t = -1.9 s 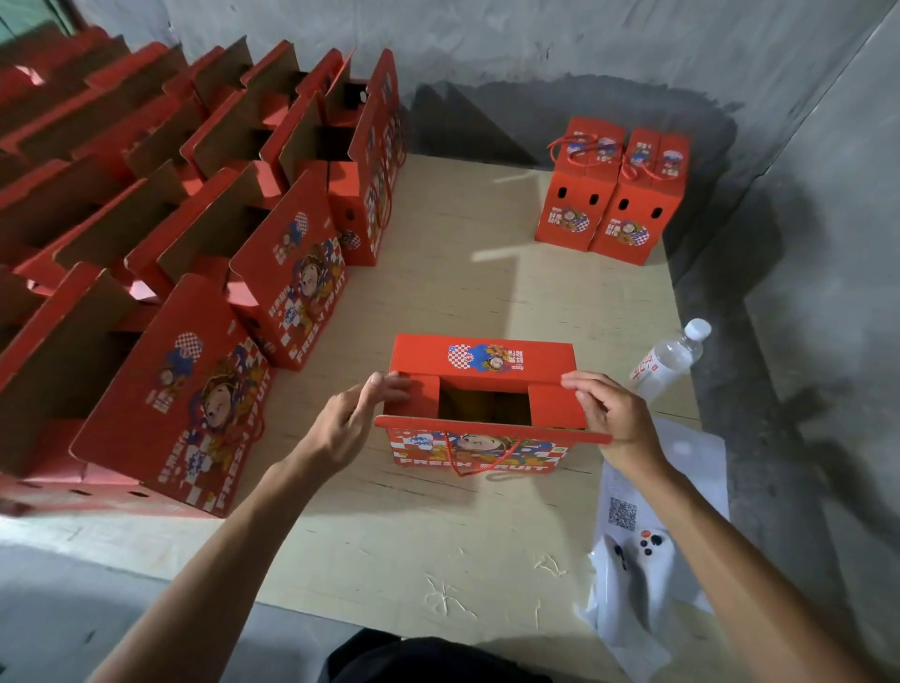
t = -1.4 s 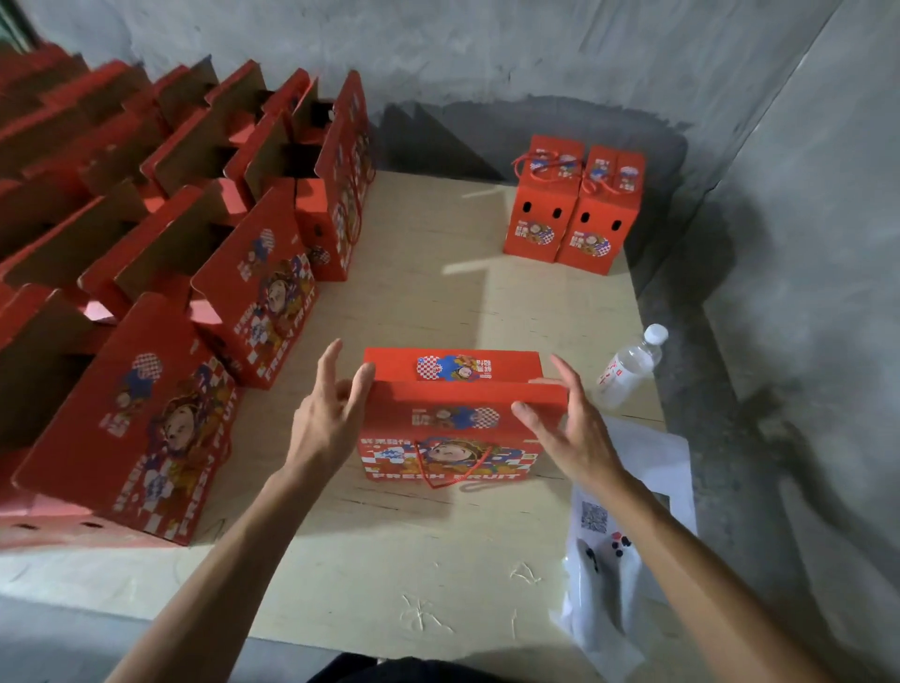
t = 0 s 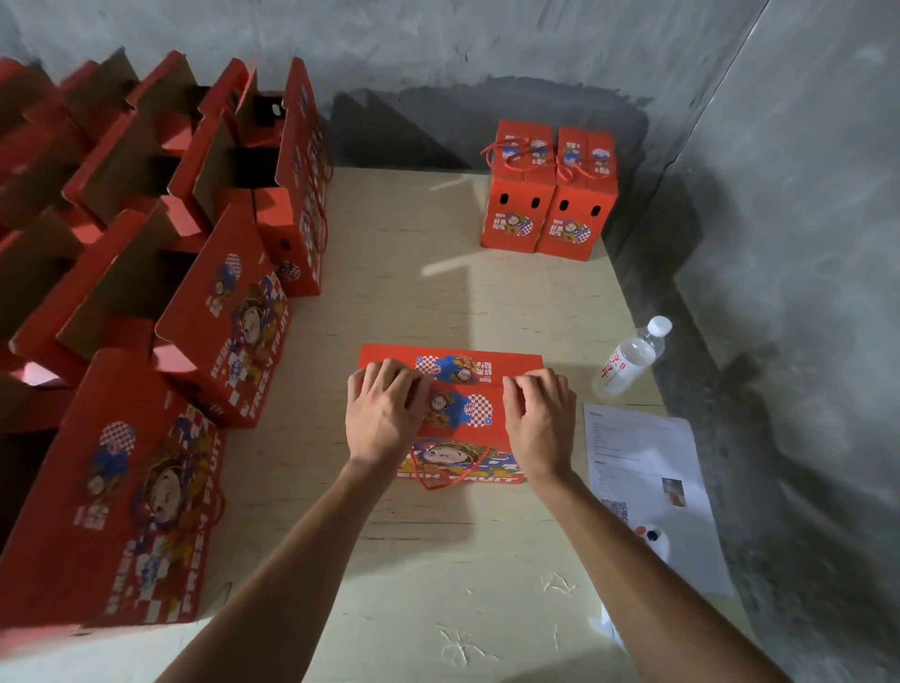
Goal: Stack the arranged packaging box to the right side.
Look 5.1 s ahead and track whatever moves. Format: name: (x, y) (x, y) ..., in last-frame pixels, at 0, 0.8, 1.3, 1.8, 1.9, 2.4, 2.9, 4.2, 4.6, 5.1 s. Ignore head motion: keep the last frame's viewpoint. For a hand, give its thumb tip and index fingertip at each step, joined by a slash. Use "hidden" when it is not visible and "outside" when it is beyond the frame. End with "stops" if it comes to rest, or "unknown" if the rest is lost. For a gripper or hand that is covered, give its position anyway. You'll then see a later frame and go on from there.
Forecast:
red cardboard fruit box: (453, 414) (446, 413) (444, 412) (440, 420) (431, 425) (402, 432) (402, 432) (418, 189) (466, 167) (469, 157)
left hand: (420, 380)/(413, 384) (428, 381)/(426, 370) (455, 383)/(402, 345) (403, 379)/(333, 379) (399, 366)/(319, 353) (381, 352)/(358, 386) (354, 363)/(327, 396) (395, 203)/(380, 197) (436, 160)/(430, 172) (441, 164)/(443, 166)
right hand: (512, 378)/(518, 390) (511, 382)/(511, 380) (492, 386)/(519, 354) (469, 391)/(526, 389) (461, 400)/(506, 422) (418, 427)/(437, 465) (425, 403)/(434, 407) (396, 69)/(387, 85) (464, 51)/(451, 60) (477, 80)/(471, 84)

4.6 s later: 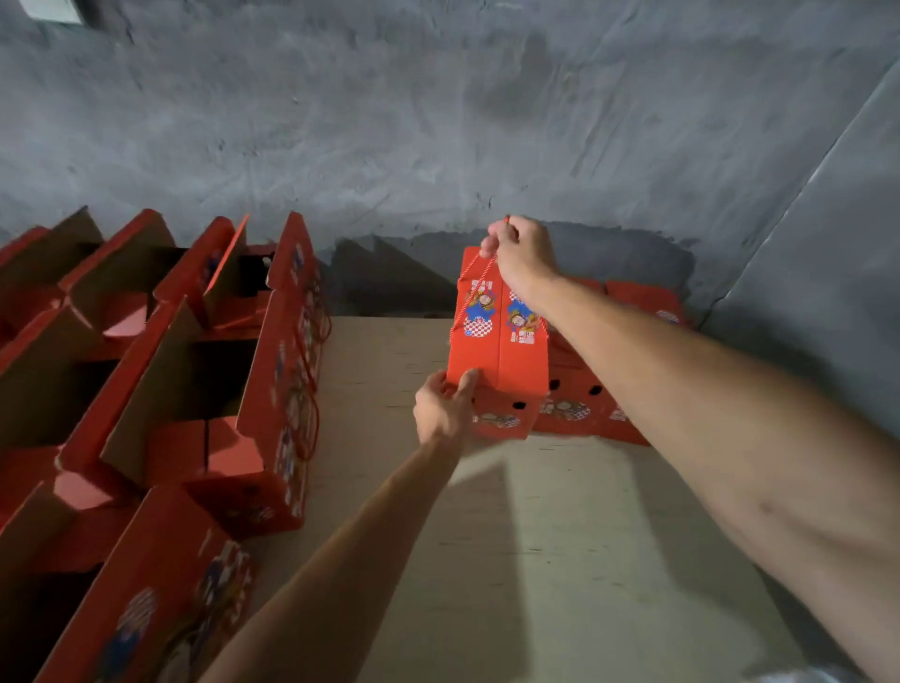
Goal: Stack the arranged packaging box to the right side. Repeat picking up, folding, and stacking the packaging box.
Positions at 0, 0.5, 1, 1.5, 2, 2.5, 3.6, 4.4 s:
red cardboard fruit box: (499, 341) (497, 317) (494, 343) stops
left hand: (471, 368)/(461, 375) (471, 348)/(471, 347) (474, 353)/(475, 343) (368, 536)/(383, 484) unknown
right hand: (509, 234)/(491, 243) (517, 252)/(508, 254) (498, 302)/(507, 293) (371, 501)/(370, 466) outside outside outside outside

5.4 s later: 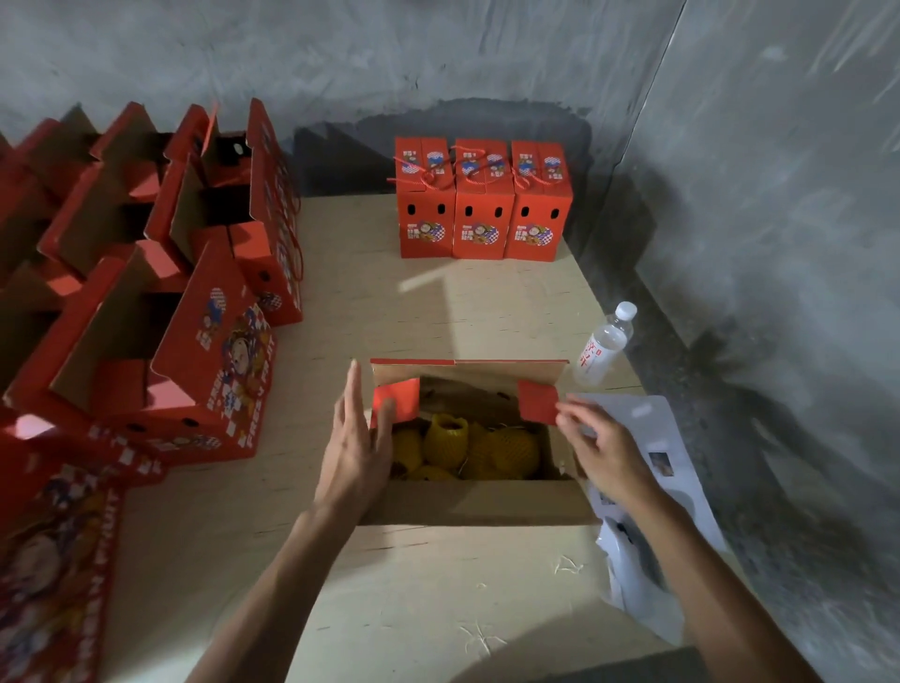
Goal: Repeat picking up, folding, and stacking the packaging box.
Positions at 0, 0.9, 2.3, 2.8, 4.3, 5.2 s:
red cardboard fruit box: (471, 448) (469, 454) (453, 442) (430, 453) (435, 452) (434, 462)
left hand: (388, 400)/(361, 362) (414, 435)/(411, 414) (427, 468)/(451, 390) (460, 501)/(448, 436) (365, 427)/(369, 421) (376, 448)/(358, 420)
right hand: (564, 417)/(555, 394) (541, 440)/(544, 424) (489, 380)/(469, 346) (512, 376)/(520, 343) (515, 427)/(515, 414) (494, 448)/(514, 419)

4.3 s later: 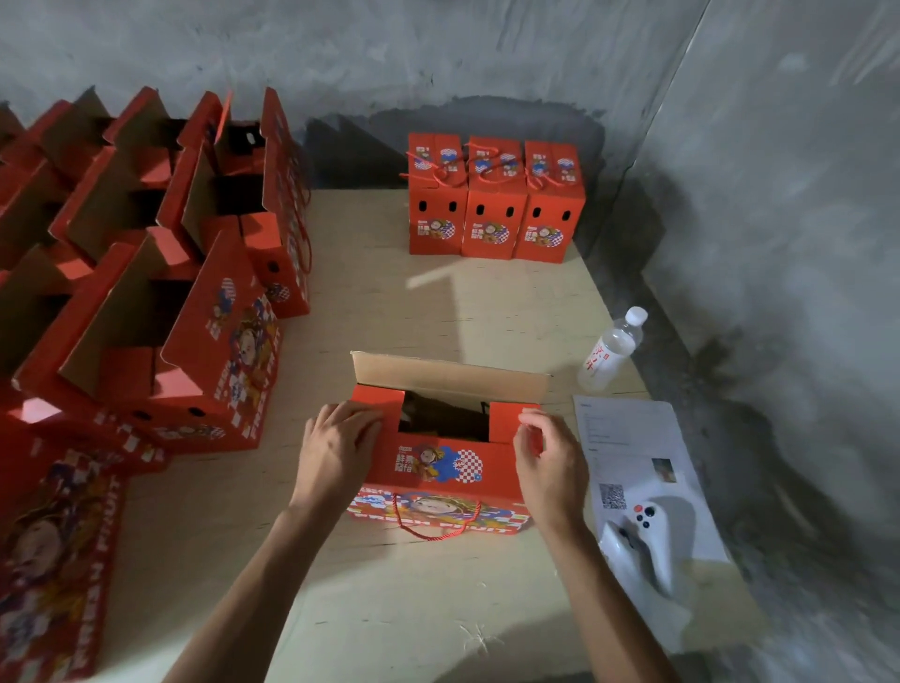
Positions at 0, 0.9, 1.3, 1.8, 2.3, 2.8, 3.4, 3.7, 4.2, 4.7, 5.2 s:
red cardboard fruit box: (443, 451) (441, 460) (444, 457) (440, 455) (445, 454) (446, 457) (429, 464) (427, 465) (427, 468) (425, 472) (395, 474)
left hand: (375, 423)/(379, 417) (385, 445)/(368, 416) (390, 425)/(382, 416) (435, 432)/(425, 436) (381, 441)/(384, 429) (433, 504)/(424, 437) (351, 460)/(323, 472) (365, 458)/(371, 460) (347, 359)/(360, 352) (384, 352)/(394, 363) (334, 322)/(337, 334)
right hand: (525, 429)/(525, 416) (503, 449)/(524, 421) (507, 434)/(525, 419) (488, 434)/(505, 442) (532, 464)/(533, 433) (484, 436)/(493, 403) (445, 445)/(471, 504) (457, 450)/(459, 437) (451, 431)/(487, 434) (454, 413)/(446, 439) (348, 334)/(355, 370)

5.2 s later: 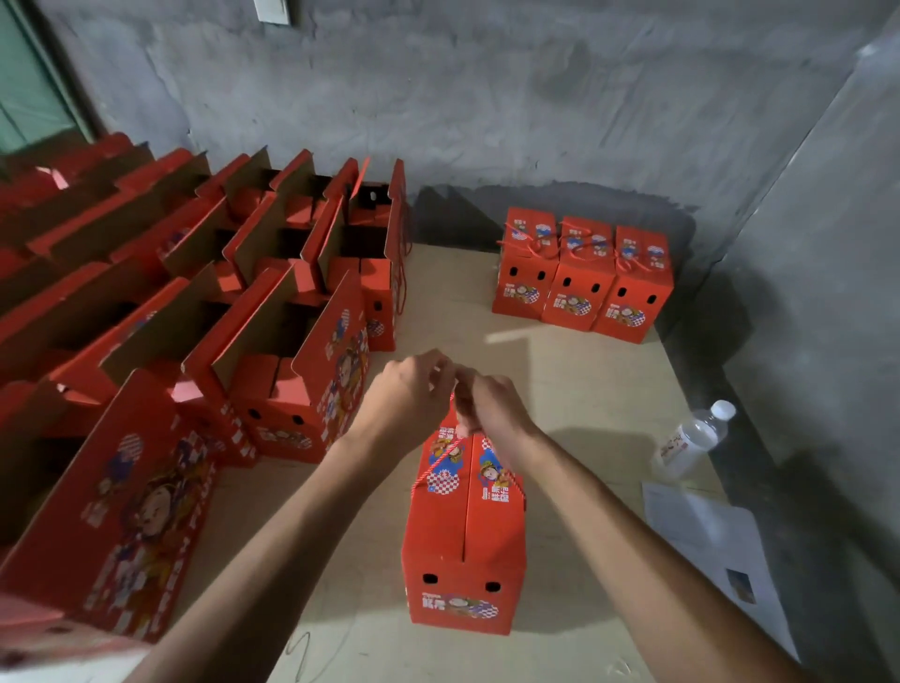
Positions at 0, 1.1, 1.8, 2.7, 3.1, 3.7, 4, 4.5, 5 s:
red cardboard fruit box: (467, 514) (466, 234) (477, 241) (476, 249) stops
red cardboard fruit box: (295, 369) (295, 369) (295, 369) (316, 380) (374, 406) (454, 441) (461, 466) stops
left hand: (448, 362)/(446, 372) (466, 259)/(464, 227) (479, 232)/(479, 208) (250, 328)/(255, 305) (293, 341)/(311, 320) (463, 458)/(456, 446) (514, 496)/(499, 506) (457, 484)/(446, 488) (391, 447)/(397, 423)
right hand: (453, 374)/(457, 407) (460, 176)/(456, 184) (469, 205)/(477, 213) (297, 341)/(342, 314) (400, 348)/(401, 339) (522, 380)/(494, 364) (511, 387)/(486, 368) (499, 453)/(502, 461) (556, 469)/(535, 437)

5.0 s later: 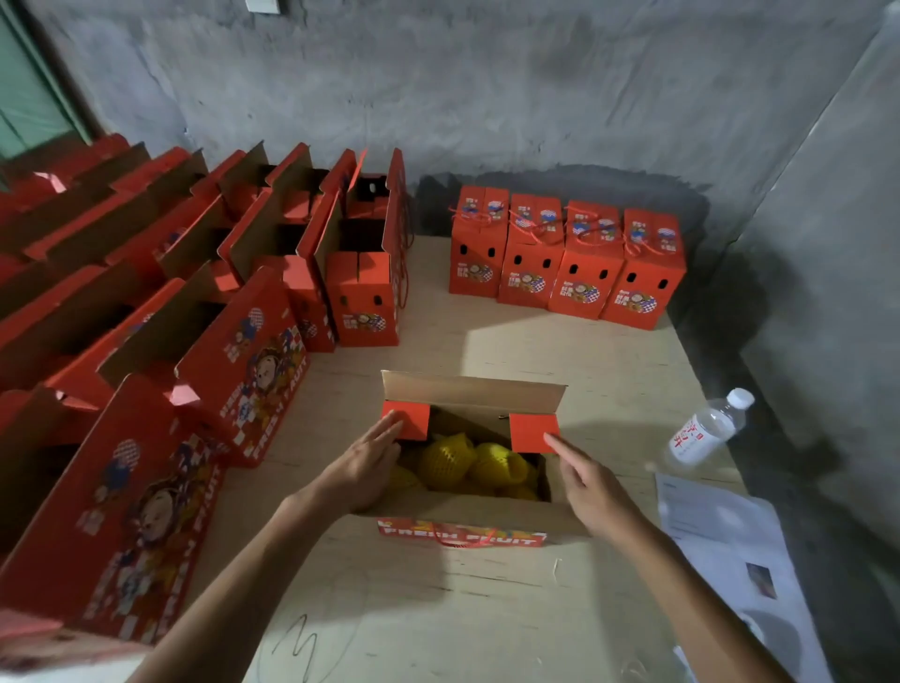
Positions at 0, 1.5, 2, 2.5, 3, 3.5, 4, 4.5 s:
red cardboard fruit box: (468, 462) (466, 467) (467, 470) (469, 478) (473, 479) (466, 463) (470, 456) (446, 472)
left hand: (391, 447)/(398, 422) (427, 450)/(415, 472) (446, 441)/(399, 341) (423, 450)/(419, 431) (437, 450)/(411, 428) (512, 462)/(501, 471) (467, 528)/(492, 448) (518, 512)/(489, 447)
right hand: (564, 466)/(541, 434) (570, 414)/(565, 467) (551, 386)/(554, 370) (522, 463)/(539, 448) (547, 420)/(557, 425) (510, 399)/(515, 395) (533, 394)/(505, 356) (564, 436)/(609, 415)

